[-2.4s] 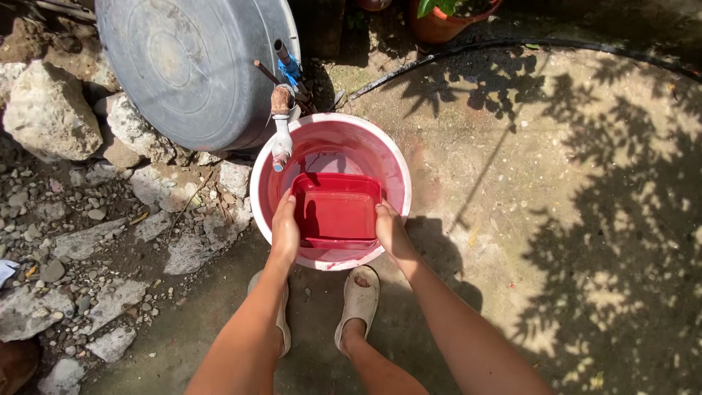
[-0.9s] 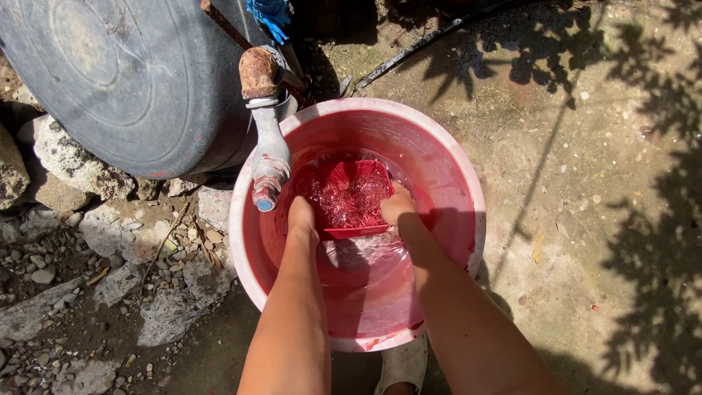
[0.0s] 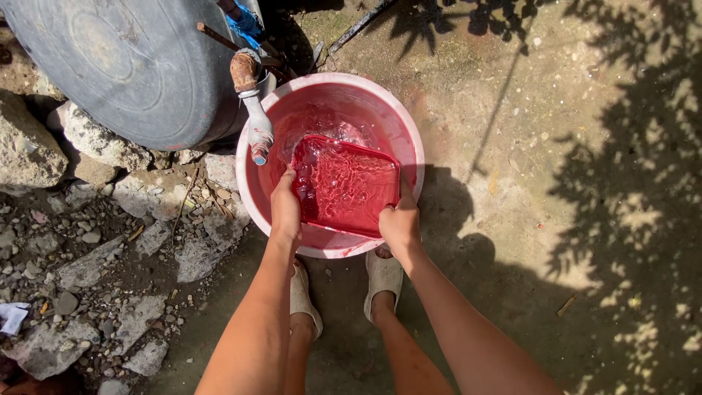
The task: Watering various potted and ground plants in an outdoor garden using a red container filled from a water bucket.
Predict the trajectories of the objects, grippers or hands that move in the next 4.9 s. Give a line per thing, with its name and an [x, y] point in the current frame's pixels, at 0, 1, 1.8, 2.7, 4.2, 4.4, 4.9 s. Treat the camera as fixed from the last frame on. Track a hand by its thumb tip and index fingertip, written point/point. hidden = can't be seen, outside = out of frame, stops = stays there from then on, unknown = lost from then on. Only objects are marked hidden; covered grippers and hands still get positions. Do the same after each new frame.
red rectangular plastic container: [346, 187] [424, 189] [497, 145] hidden hidden hidden hidden
left hand: [289, 173]/[295, 167] [337, 135]/[354, 137] [408, 83]/[422, 44] unknown
right hand: [390, 205]/[396, 164] [490, 247]/[541, 183] [536, 227]/[564, 155] unknown

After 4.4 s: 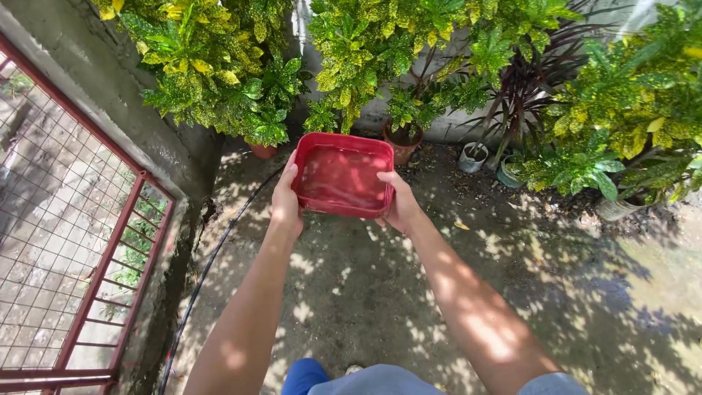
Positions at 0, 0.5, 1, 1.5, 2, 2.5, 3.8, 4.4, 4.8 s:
red rectangular plastic container: [343, 176] [326, 106] [323, 49] [331, 46] [338, 102] [354, 129] [362, 133] [360, 134] [362, 139]
left hand: [293, 168]/[299, 148] [286, 94]/[290, 83] [287, 34]/[294, 27] [301, 35]/[307, 31] [317, 94]/[320, 93] [335, 121]/[341, 120] [342, 132]/[345, 132] [344, 133]/[351, 136] [346, 135]/[352, 138]
right hand: [383, 173]/[364, 179] [355, 107]/[342, 111] [348, 53]/[340, 55] [355, 57]/[346, 54] [353, 108]/[346, 106] [362, 134]/[357, 128] [366, 137]/[372, 132] [365, 139]/[369, 132] [368, 142]/[365, 138]

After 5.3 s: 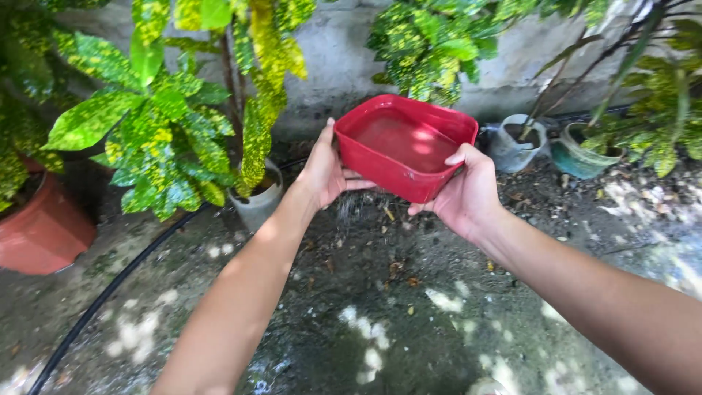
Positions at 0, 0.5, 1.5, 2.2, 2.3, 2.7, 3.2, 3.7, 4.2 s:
red rectangular plastic container: [405, 146] [445, 122] [384, 121] [389, 123] [387, 122] [400, 117] [408, 114] [404, 116] [413, 111]
left hand: [330, 118]/[363, 130] [414, 111]/[379, 109] [367, 79]/[371, 85] [371, 68]/[377, 81] [372, 65]/[377, 78] [382, 59]/[385, 75] [391, 58]/[392, 72] [392, 63]/[396, 71] [395, 61]/[406, 69]
right hand: [451, 154]/[418, 141] [498, 132]/[457, 117] [403, 92]/[392, 96] [401, 100]/[393, 105] [401, 102]/[393, 109] [402, 89]/[391, 93] [408, 94]/[397, 99] [406, 94]/[398, 101] [418, 81]/[401, 88]

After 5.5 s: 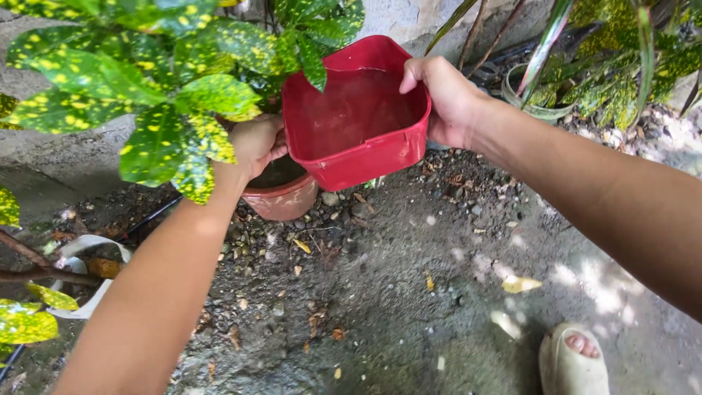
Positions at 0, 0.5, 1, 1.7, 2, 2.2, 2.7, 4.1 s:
red rectangular plastic container: [355, 113] [454, 87] [532, 81] [550, 74] [539, 68] [544, 63] [547, 67] [585, 68]
left hand: [284, 115]/[293, 119] [382, 96]/[387, 108] [456, 72]/[467, 78] [498, 57]/[505, 60] [495, 47]/[508, 52] [504, 38]/[508, 44] [509, 42]/[520, 49] [539, 34]/[551, 43]
right hand: [404, 84]/[381, 86] [527, 48]/[499, 51] [600, 50]/[569, 52] [630, 34]/[593, 40] [610, 28]/[600, 36] [605, 27]/[597, 39] [604, 44]/[597, 43] [642, 51]/[623, 57]

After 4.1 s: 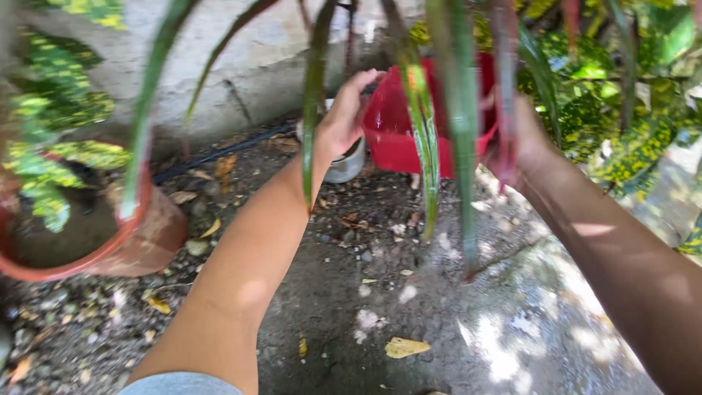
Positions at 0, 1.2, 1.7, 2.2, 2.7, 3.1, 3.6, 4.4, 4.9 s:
red rectangular plastic container: [428, 115] outside hidden hidden hidden hidden hidden hidden hidden
left hand: [369, 73]/[392, 81] outside unknown
right hand: [482, 100]/[470, 103] outside unknown

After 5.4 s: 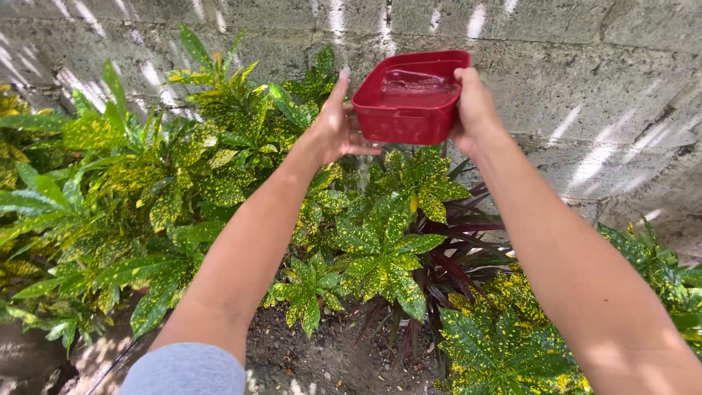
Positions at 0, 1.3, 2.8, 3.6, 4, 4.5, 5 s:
red rectangular plastic container: [409, 97] [84, 87] [125, 86] [119, 77] [131, 81] [164, 101] [268, 119]
left hand: [343, 74]/[369, 109] [11, 59]/[53, 72] [50, 47]/[83, 56] [26, 47]/[92, 60] [97, 87]/[119, 86] [198, 123]/[205, 131] [255, 124]/[260, 125]
right hand: [458, 72]/[434, 75] [214, 113]/[207, 120] [232, 102]/[220, 104] [151, 46]/[166, 49] [138, 28]/[141, 43] [177, 61]/[185, 66] [287, 93]/[305, 94]

